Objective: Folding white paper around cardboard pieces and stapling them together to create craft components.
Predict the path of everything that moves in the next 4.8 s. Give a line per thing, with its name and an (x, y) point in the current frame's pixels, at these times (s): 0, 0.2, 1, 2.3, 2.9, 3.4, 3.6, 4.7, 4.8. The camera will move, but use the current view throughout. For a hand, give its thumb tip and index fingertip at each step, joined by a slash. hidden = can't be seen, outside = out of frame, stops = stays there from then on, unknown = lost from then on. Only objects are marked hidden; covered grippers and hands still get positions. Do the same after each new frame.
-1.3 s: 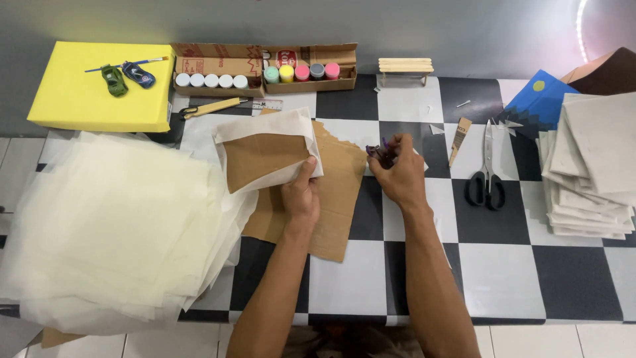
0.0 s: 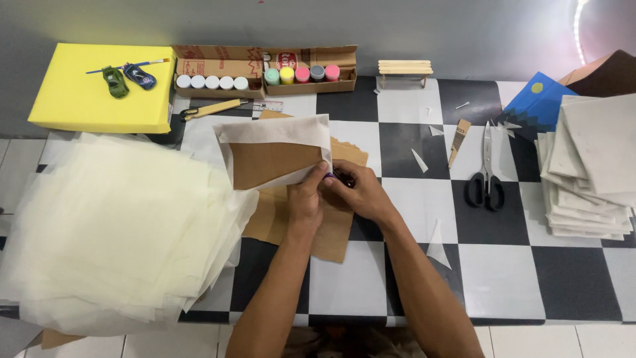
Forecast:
cardboard piece wrapped in white paper: (275, 154) (278, 152) (272, 150) (349, 121) (346, 122) (349, 121) (339, 114) (358, 120) (359, 121)
small purple stapler: (341, 178) (341, 178) (332, 179) (416, 142) (410, 144) (413, 145) (396, 151) (386, 155) (389, 156)
left hand: (329, 160)/(315, 148) (329, 157)/(315, 146) (318, 155)/(316, 155) (319, 160)/(316, 157) (309, 159)/(299, 157) (311, 158)/(311, 158) (314, 158)/(314, 160) (325, 162)/(327, 162) (327, 163)/(330, 164)
right hand: (324, 180)/(324, 169) (324, 179)/(322, 169) (316, 185)/(319, 171) (399, 139)/(407, 129) (393, 141)/(400, 130) (397, 140)/(403, 129) (384, 140)/(391, 130) (358, 149)/(371, 136) (360, 149)/(375, 137)

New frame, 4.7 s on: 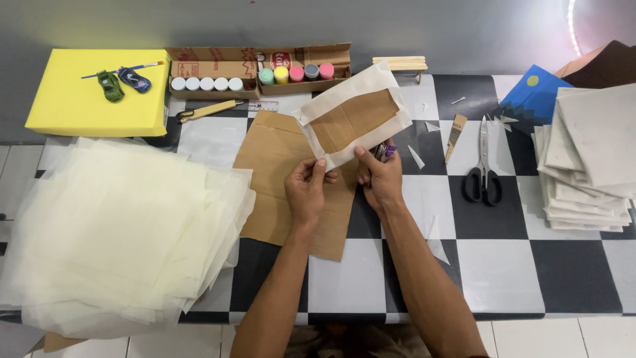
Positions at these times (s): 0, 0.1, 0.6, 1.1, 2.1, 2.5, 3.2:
cardboard piece wrapped in white paper: (355, 117) (356, 118) (352, 113) (317, 105) (336, 104) (332, 104) (317, 101)
small purple stapler: (384, 152) (386, 153) (373, 157) (357, 157) (343, 168) (344, 168) (390, 151)
right hand: (355, 147)/(368, 133) (358, 146)/(372, 134) (344, 155)/(360, 142) (362, 145)/(346, 138) (327, 164)/(334, 168) (327, 162)/(335, 177) (380, 149)/(400, 139)

